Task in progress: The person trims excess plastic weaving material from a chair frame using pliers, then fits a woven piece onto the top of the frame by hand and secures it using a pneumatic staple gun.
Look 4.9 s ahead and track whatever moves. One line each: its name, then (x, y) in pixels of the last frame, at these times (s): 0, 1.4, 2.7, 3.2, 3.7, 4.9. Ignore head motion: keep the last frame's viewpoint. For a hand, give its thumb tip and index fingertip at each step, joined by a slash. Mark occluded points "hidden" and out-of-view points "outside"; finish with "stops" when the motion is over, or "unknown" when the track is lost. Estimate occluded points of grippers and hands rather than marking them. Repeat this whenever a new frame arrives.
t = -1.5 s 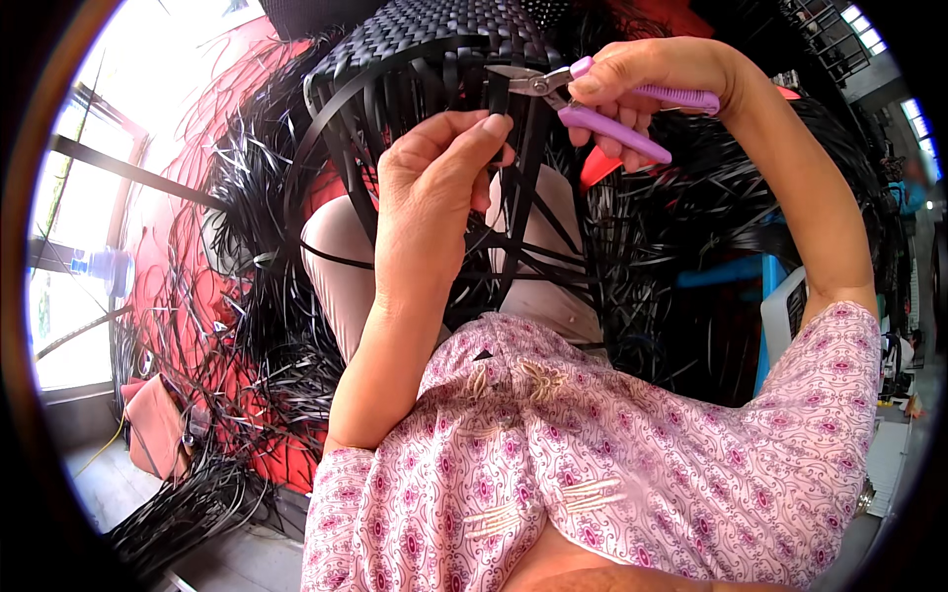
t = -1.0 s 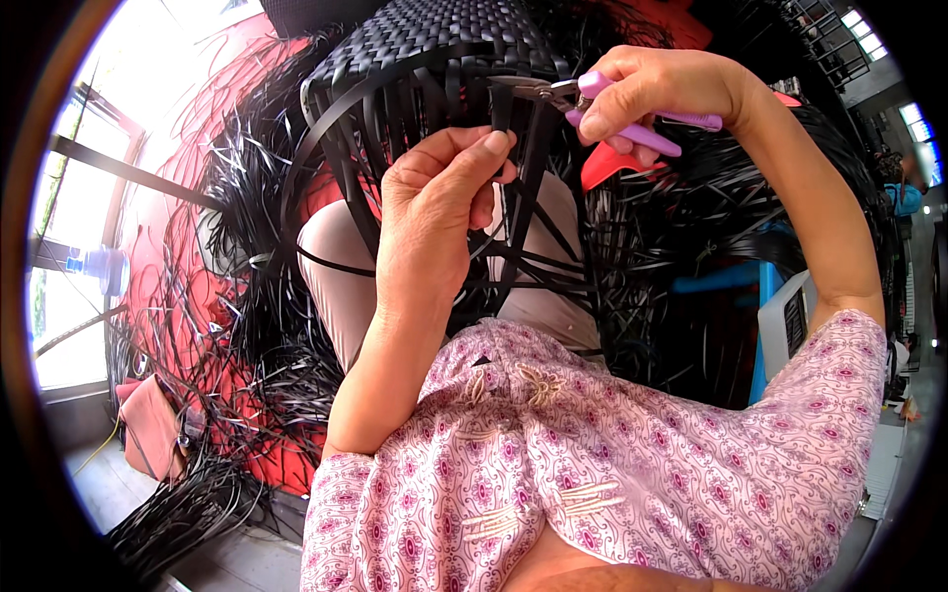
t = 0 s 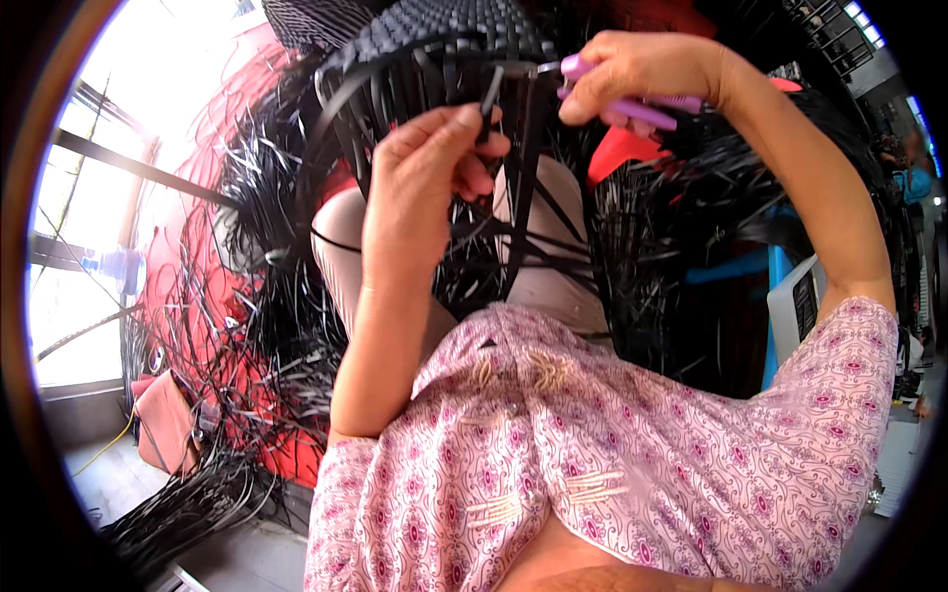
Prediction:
left hand: (469, 112)/(491, 117) (492, 112)/(503, 127) (484, 118)/(495, 135) (492, 125)/(500, 143) (494, 125)/(501, 142) (476, 127)/(458, 104)

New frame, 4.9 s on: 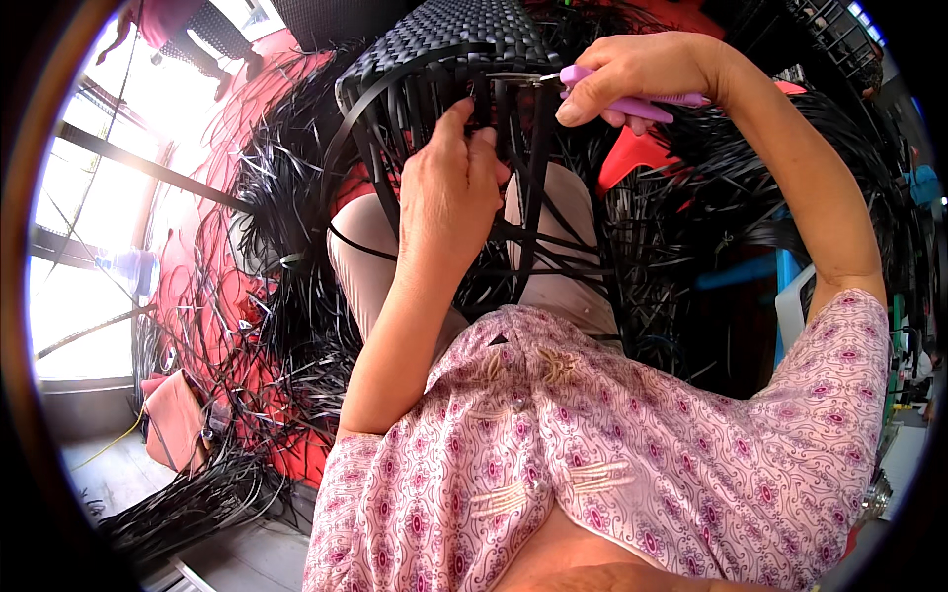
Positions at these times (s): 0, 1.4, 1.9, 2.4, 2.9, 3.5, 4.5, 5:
pink-handled cutting pliers: (590, 86) (563, 88) (567, 95) (565, 98) (567, 106) (616, 173) (567, 107) (550, 78)
left hand: (488, 130)/(471, 109) (479, 111)/(505, 124) (474, 114)/(495, 128) (483, 113)/(508, 129) (464, 108)/(486, 121) (459, 111)/(484, 121) (468, 114)/(493, 128) (484, 119)/(505, 136)
right hand: (565, 119)/(608, 118) (527, 122)/(587, 122) (535, 135)/(594, 127) (516, 129)/(580, 130) (520, 139)/(582, 143) (588, 213)/(617, 211) (506, 117)/(565, 141) (543, 129)/(613, 116)

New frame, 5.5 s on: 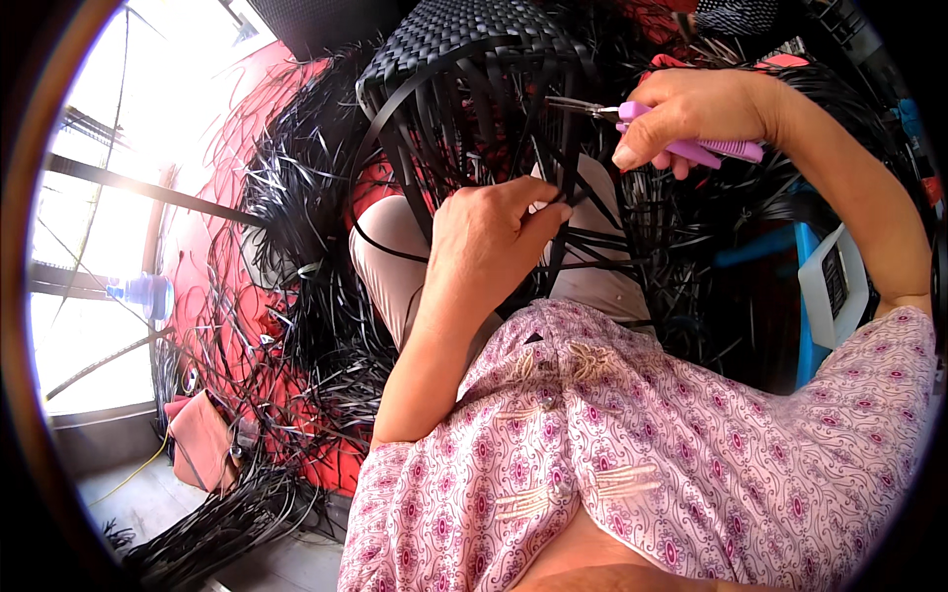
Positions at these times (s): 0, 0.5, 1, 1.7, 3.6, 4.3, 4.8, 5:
pink-handled cutting pliers: (646, 124) (600, 113) (599, 116) (587, 109) (543, 78) (632, 182) (574, 126) (566, 115)
left hand: (563, 201)/(543, 210) (484, 117)/(475, 133) (484, 75)/(458, 87) (466, 113)/(457, 99) (471, 112)/(495, 135) (536, 212)/(522, 216) (465, 128)/(429, 129) (485, 120)/(436, 125)
right hand: (623, 162)/(652, 160) (552, 125)/(567, 142) (545, 124)/(583, 147) (525, 118)/(573, 140) (530, 134)/(606, 109) (601, 228)/(635, 221) (522, 149)/(580, 164) (503, 134)/(561, 146)

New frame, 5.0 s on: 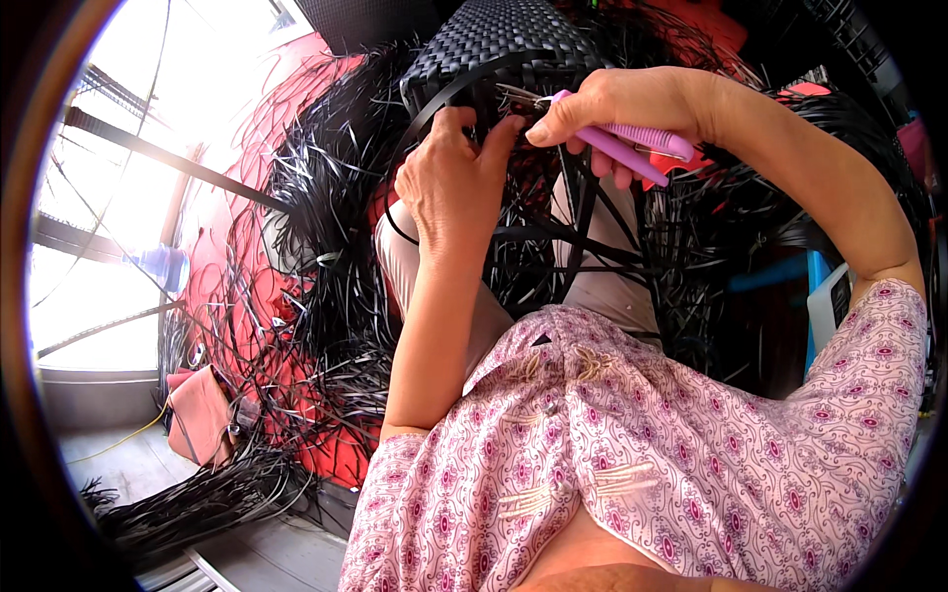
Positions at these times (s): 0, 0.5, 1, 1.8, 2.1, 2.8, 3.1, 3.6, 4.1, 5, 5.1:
pink-handled cutting pliers: (590, 124) (567, 110) (549, 106) (543, 88) (537, 92) (529, 105) (569, 158) (650, 254) (690, 191) (600, 94) (598, 95)
long black plastic weaving strip: (409, 133) (409, 133) (409, 133) (409, 133) (409, 133) (409, 133) (409, 133) (420, 121) (536, 147) (510, 168) (516, 167)
left hand: (514, 124)/(468, 126) (481, 118)/(488, 135) (477, 123)/(485, 137) (473, 129)/(480, 144) (473, 132)/(482, 149) (456, 148)/(466, 164) (526, 210)/(521, 240) (447, 127)/(416, 117) (528, 220)/(534, 179) (510, 164)/(546, 195) (511, 174)/(537, 200)
right hand: (531, 137)/(584, 153) (505, 117)/(562, 141) (496, 125)/(535, 130) (486, 125)/(570, 127) (478, 128)/(556, 134) (500, 141)/(553, 144) (544, 204)/(601, 190) (632, 299)/(641, 285) (709, 195)/(640, 199) (558, 98)/(606, 78) (559, 103)/(607, 76)

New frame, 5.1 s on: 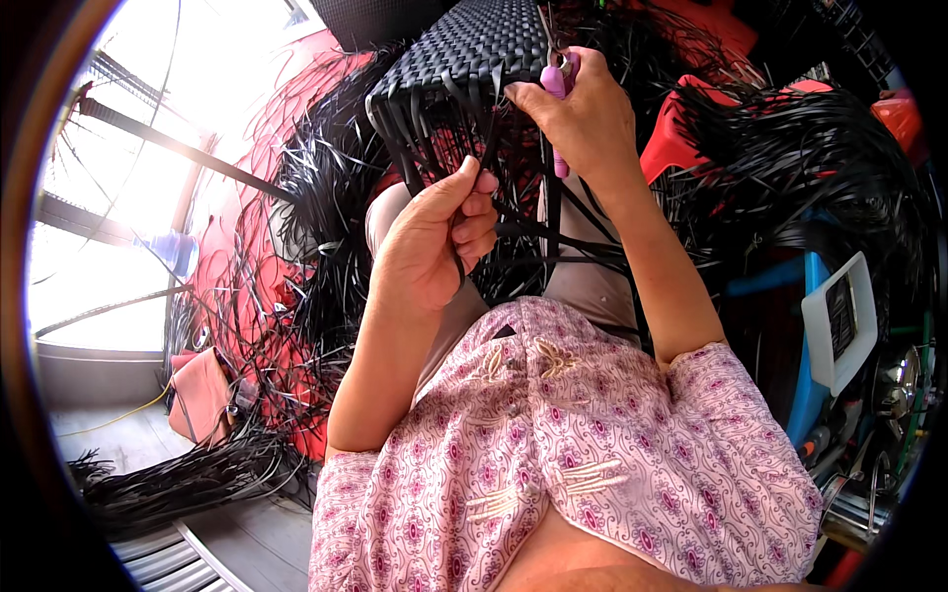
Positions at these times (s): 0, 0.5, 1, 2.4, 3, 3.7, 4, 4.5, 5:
pink-handled cutting pliers: (557, 83) (560, 89) (568, 81) (513, 140) (504, 118) (469, 95) (459, 97) (452, 104) (469, 110)
long black plastic weaving strip: (486, 157) (492, 155) (473, 228) hidden hidden hidden hidden hidden hidden
left hand: (460, 159)/(484, 183) (506, 162)/(516, 179) (455, 234)/(455, 215) (433, 165)/(375, 137) (417, 134)/(406, 136) (401, 126)/(419, 131) (402, 135)/(421, 141) (403, 140)/(419, 147) (431, 154)/(454, 174)
right hand: (515, 92)/(569, 64) (516, 99)/(568, 59) (542, 92)/(503, 70) (467, 160)/(506, 171) (452, 141)/(514, 146) (422, 116)/(493, 127) (419, 129)/(487, 123) (432, 145)/(488, 129) (453, 152)/(499, 133)

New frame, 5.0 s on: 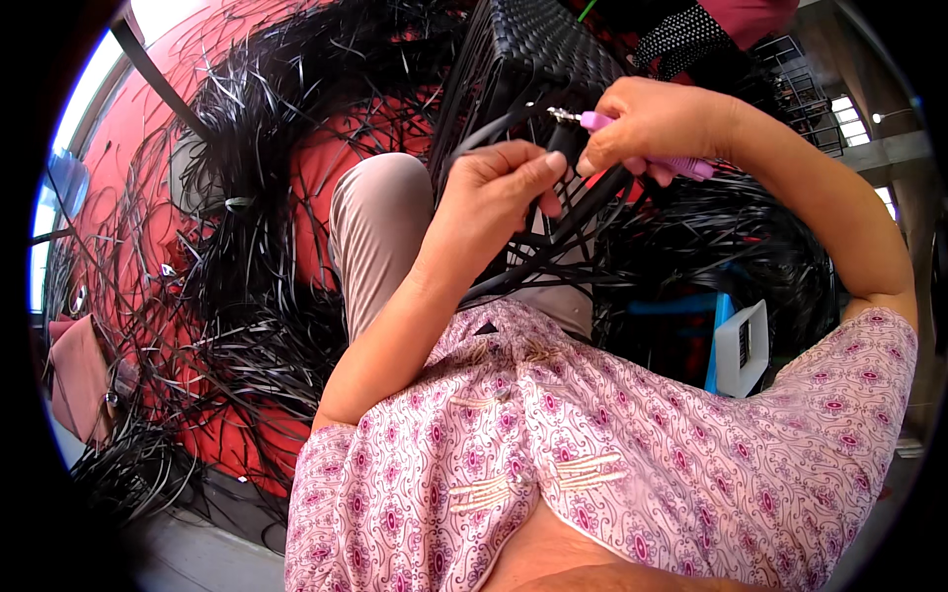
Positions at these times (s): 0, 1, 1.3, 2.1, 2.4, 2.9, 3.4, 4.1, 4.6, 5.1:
pink-handled cutting pliers: (619, 136) (613, 147) (625, 153) (608, 140) (611, 128) (606, 108) (607, 102) (592, 108) (590, 104) (585, 194)
left hand: (554, 154)/(559, 181) (513, 109)/(509, 96) (497, 110)/(489, 96) (502, 120)/(505, 97) (494, 117)/(510, 95) (482, 123)/(506, 96) (487, 112)/(505, 89) (478, 123)/(496, 102) (482, 122)/(500, 96) (426, 157)/(428, 152)
right hand: (591, 167)/(628, 168) (568, 137)/(596, 173) (589, 153)/(597, 183) (576, 121)/(584, 171) (571, 103)/(583, 163) (570, 111)/(597, 145) (564, 78)/(597, 149) (554, 85)/(590, 152) (557, 86)/(578, 149) (552, 173)/(544, 225)

